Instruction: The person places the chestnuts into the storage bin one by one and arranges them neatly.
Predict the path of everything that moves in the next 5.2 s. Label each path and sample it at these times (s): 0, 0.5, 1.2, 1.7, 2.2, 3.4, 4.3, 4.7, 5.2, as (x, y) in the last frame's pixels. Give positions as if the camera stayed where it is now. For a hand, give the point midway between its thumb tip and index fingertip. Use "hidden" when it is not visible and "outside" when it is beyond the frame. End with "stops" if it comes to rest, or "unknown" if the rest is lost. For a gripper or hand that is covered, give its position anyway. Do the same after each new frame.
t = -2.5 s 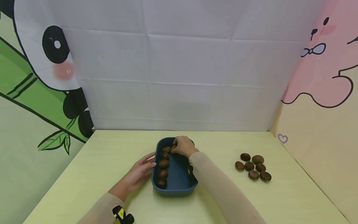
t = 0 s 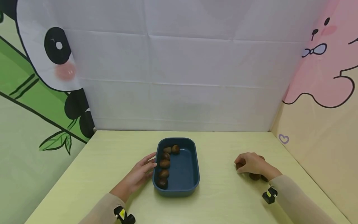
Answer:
brown chestnut: (239, 166) (229, 158) (194, 147) (177, 150) (173, 154) (173, 156) stops
right hand: (230, 167) (219, 159) (185, 149) (169, 151) (166, 154) (168, 153) (189, 147) (214, 155) (241, 168)

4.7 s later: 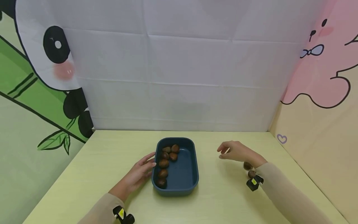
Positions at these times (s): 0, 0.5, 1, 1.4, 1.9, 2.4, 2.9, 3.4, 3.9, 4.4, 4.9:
brown chestnut: (252, 174) (252, 174) (253, 175) (252, 173) (230, 161) (200, 153) (177, 160) (174, 164) stops
right hand: (213, 154) (240, 167) (244, 175) (242, 173) (221, 161) (192, 155) (170, 161) (167, 165) (168, 165) (174, 159) (201, 155)

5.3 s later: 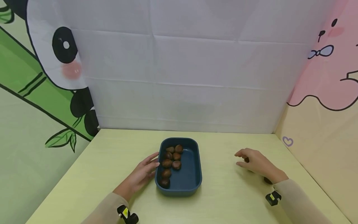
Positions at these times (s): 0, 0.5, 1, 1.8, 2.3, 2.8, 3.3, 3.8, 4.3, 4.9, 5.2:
brown chestnut: (252, 167) (252, 167) (252, 168) (233, 159) (208, 155) (184, 166) (177, 173) stops
right hand: (230, 159) (243, 167) (244, 167) (225, 159) (201, 156) (177, 167) (170, 173) (170, 173) (179, 164) (210, 155) (229, 151)

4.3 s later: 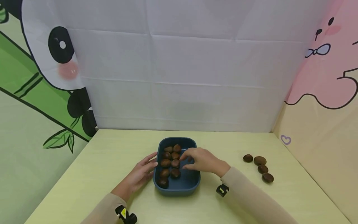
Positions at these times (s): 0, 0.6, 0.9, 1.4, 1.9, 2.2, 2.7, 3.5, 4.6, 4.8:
brown chestnut: (248, 158) (248, 158) (248, 158) (247, 158) (247, 158) (246, 155) (237, 152) (200, 157) (175, 181) (174, 182)
right hand: (177, 164) (208, 154) (227, 150) (239, 157) (239, 157) (238, 155) (228, 152) (192, 158) (168, 183) (168, 183)

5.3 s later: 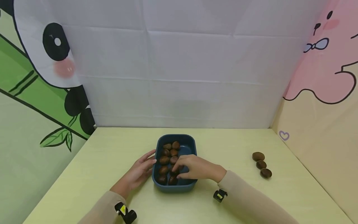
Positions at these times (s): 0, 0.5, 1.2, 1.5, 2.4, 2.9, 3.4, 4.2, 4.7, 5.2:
light brown chestnut: (258, 156) (258, 156) (258, 156) (257, 156) (248, 151) (224, 144) (196, 142) (183, 152) stops
right hand: (171, 174) (191, 161) (239, 150) (247, 153) (239, 149) (216, 142) (189, 142) (174, 153) stops

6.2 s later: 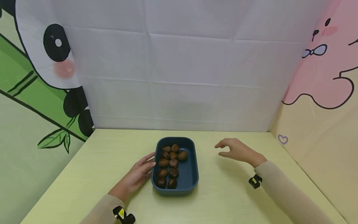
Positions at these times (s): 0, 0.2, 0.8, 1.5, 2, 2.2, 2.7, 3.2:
brown chestnut: (261, 168) (261, 168) (260, 168) (257, 167) (251, 161) (240, 155) (206, 149) (185, 160)
right hand: (210, 151) (229, 153) (251, 164) (248, 165) (242, 161) (231, 155) (198, 150) (178, 160)

